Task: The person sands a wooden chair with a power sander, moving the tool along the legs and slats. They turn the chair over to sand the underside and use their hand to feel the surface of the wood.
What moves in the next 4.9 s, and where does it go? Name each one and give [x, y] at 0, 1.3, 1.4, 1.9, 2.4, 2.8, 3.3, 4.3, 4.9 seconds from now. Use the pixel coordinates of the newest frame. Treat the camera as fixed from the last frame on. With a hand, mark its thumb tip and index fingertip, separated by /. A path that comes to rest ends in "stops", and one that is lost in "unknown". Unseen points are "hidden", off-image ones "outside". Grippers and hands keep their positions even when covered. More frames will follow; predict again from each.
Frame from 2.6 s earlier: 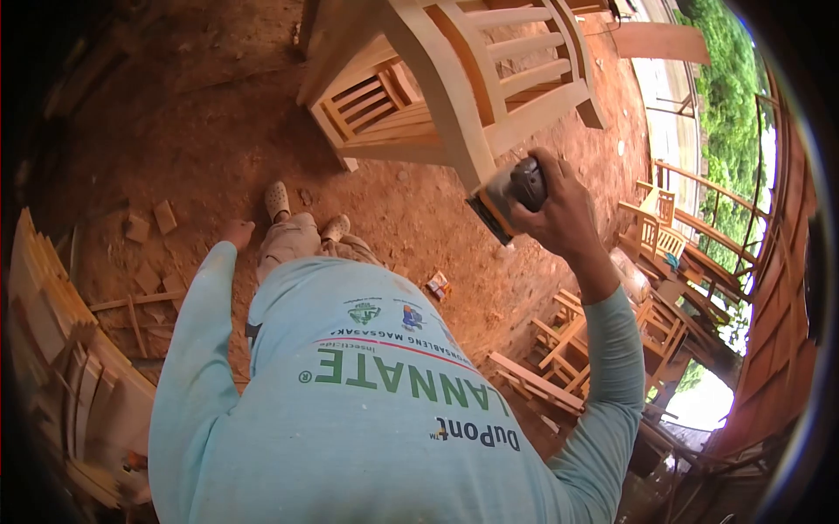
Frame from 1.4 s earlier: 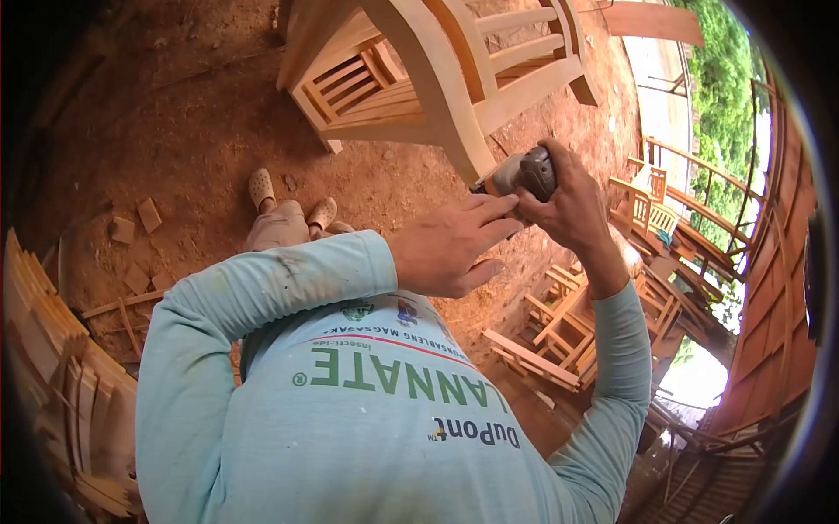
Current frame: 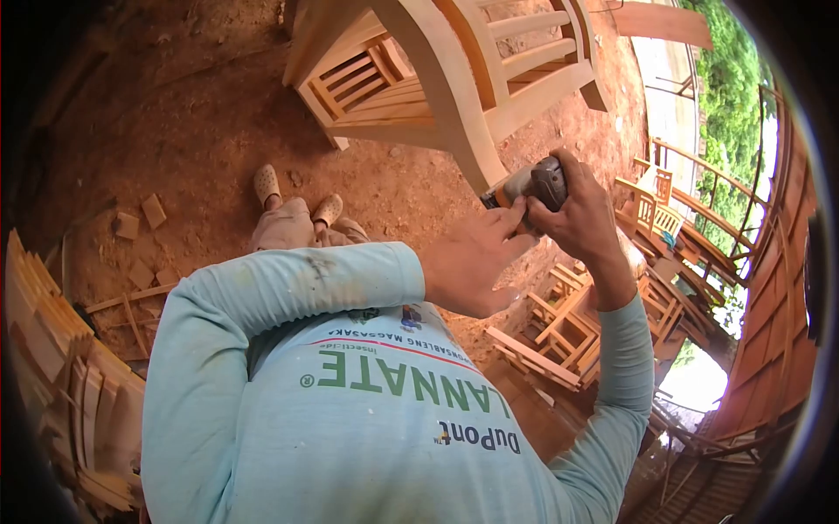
orange and grey power sander: [526, 189] [502, 128] [502, 123] [498, 114] [498, 121] [494, 104] [483, 112] [493, 112] [446, 13]
right hand: [532, 199]/[553, 150] [507, 140]/[547, 94] [506, 134]/[547, 88] [500, 125]/[543, 78] [499, 134]/[543, 85] [498, 118]/[544, 70] [487, 130]/[529, 75] [498, 128]/[536, 74] [451, 22]/outside

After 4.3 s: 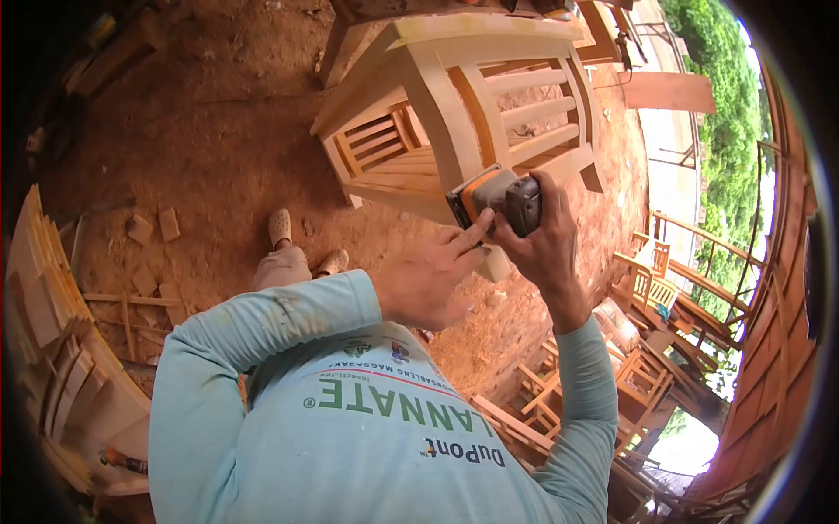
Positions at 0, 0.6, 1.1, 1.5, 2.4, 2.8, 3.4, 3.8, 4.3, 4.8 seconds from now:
orange and grey power sander: [494, 202] [466, 111] [484, 150] [493, 179] [497, 196] [497, 175] [451, 94] [494, 193] [499, 245] [482, 154]
left hand: [464, 301]/[482, 251] [452, 223]/[468, 161] [453, 258]/[471, 206] [450, 277]/[471, 236] [448, 290]/[469, 255] [449, 270]/[467, 232] [434, 197]/[448, 149] [439, 283]/[459, 253] [443, 317]/[471, 293] [442, 250]/[462, 211]
right hand: [497, 215]/[534, 170] [469, 119]/[503, 68] [483, 163]/[530, 120] [493, 194]/[537, 157] [494, 210]/[543, 173] [495, 187]/[539, 147] [452, 88]/[494, 47] [489, 204]/[542, 169] [504, 252]/[535, 207] [486, 160]/[519, 107]

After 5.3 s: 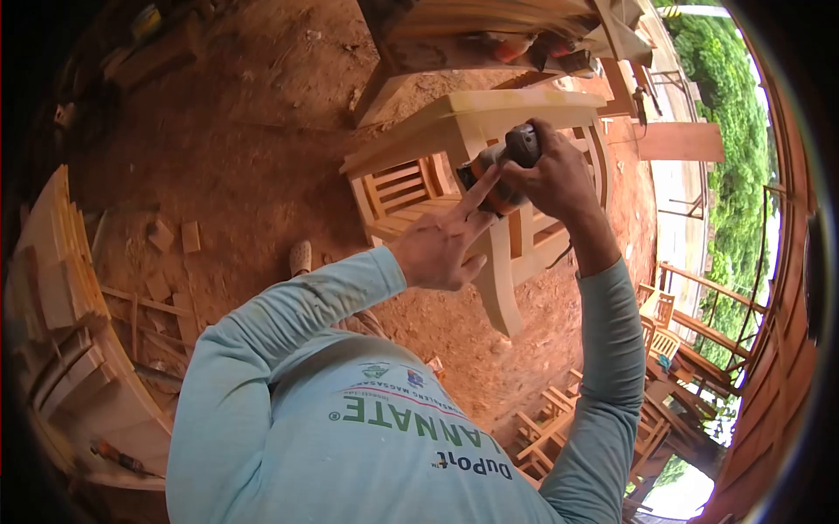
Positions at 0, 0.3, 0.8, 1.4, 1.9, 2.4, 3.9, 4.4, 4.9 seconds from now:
orange and grey power sander: [499, 165] [491, 147] [486, 139] [485, 130] [502, 171] [514, 289] [454, 333] [467, 304] [473, 316]
left hand: [475, 259]/[493, 211] [472, 234]/[492, 165] [470, 228]/[488, 162] [465, 219]/[484, 156] [470, 261]/[499, 202] [452, 345]/[488, 321] [511, 245]/[516, 232] [509, 241]/[498, 220] [509, 246]/[498, 222]
right hand: [503, 165]/[529, 123] [498, 146]/[528, 109] [494, 137]/[525, 101] [493, 129]/[522, 98] [510, 175]/[540, 138] [519, 298]/[553, 264] [441, 339]/[449, 356] [454, 303]/[449, 322] [462, 312]/[458, 341]

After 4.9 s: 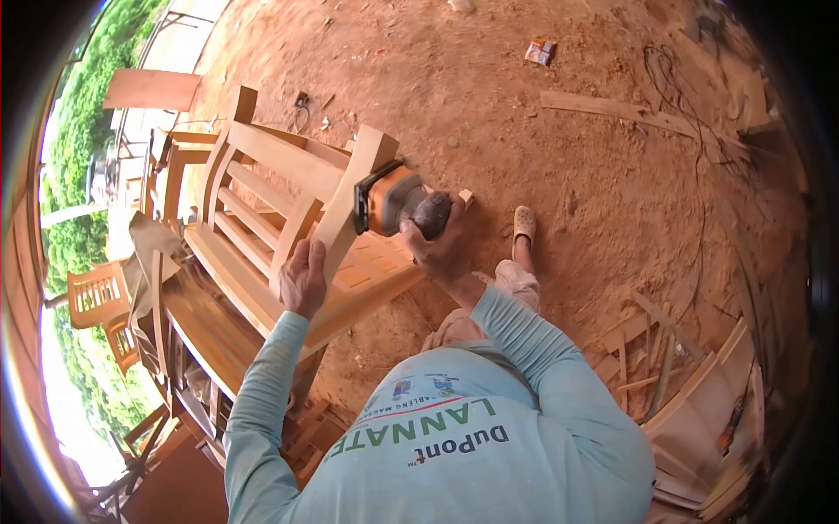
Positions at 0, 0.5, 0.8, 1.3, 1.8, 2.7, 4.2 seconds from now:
orange and grey power sander: [400, 203] [402, 187] [397, 198] [396, 187] [411, 177] [448, 136] [362, 196]
left hand: [316, 240]/[315, 258] [317, 242]/[317, 257] [317, 241]/[317, 256] [317, 242]/[316, 257] [317, 242]/[318, 257] [313, 245]/[318, 251] [401, 347]/[401, 344]
right hand: [407, 217]/[440, 189] [411, 205]/[441, 183] [404, 216]/[437, 186] [404, 212]/[438, 180] [415, 201]/[445, 174] [453, 154]/[488, 135] [383, 210]/[366, 159]

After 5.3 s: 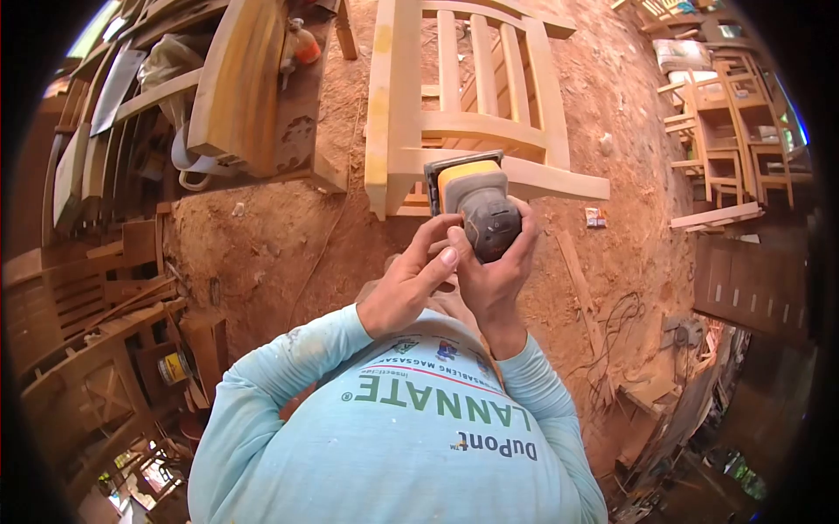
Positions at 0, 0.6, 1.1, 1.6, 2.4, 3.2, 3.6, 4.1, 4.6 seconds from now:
orange and grey power sander: [473, 200] [452, 192] [558, 208] [637, 223] [469, 190] [637, 228] [656, 246] [639, 238] [627, 232]
left hand: [451, 252]/[457, 217] [428, 243]/[426, 193] [558, 259]/[551, 203] [637, 260]/[631, 211] [459, 267]/[435, 188] [622, 279]/[630, 219] [568, 201]/[594, 166] [654, 166]/[658, 142] [476, 260]/[475, 254]
right hand: [453, 233]/[512, 199] [424, 231]/[478, 186] [544, 226]/[594, 211] [619, 226]/[662, 230] [437, 234]/[492, 187] [617, 240]/[657, 239] [658, 260]/[674, 260] [654, 252]/[658, 246] [615, 257]/[649, 238]

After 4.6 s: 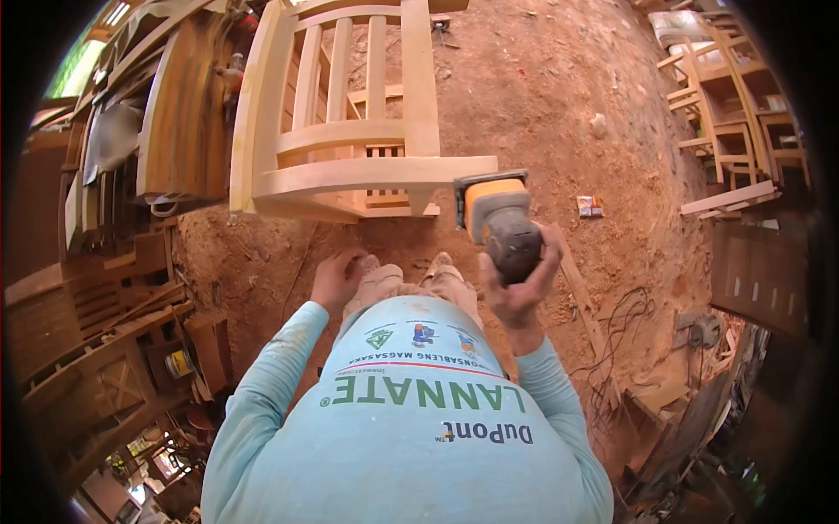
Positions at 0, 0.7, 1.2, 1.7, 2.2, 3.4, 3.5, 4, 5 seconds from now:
orange and grey power sander: [499, 220] [380, 222] [501, 219] [572, 206] [475, 142] [284, 153] [276, 156] [250, 164] [362, 137]
left hand: [361, 264]/[362, 257] [271, 282]/[268, 278] [268, 279]/[267, 275] [326, 204]/[325, 175] [312, 214]/[313, 198] [308, 313]/[312, 314] [311, 316]/[315, 317] [315, 320]/[318, 320] [309, 302]/[313, 303]
right hand: [484, 254]/[538, 226] [361, 255]/[414, 234] [494, 237]/[534, 249] [598, 238]/[621, 219] [510, 128]/[497, 87] [260, 133]/[291, 108] [251, 135]/[281, 109] [217, 150]/[256, 119] [341, 107]/[371, 96]

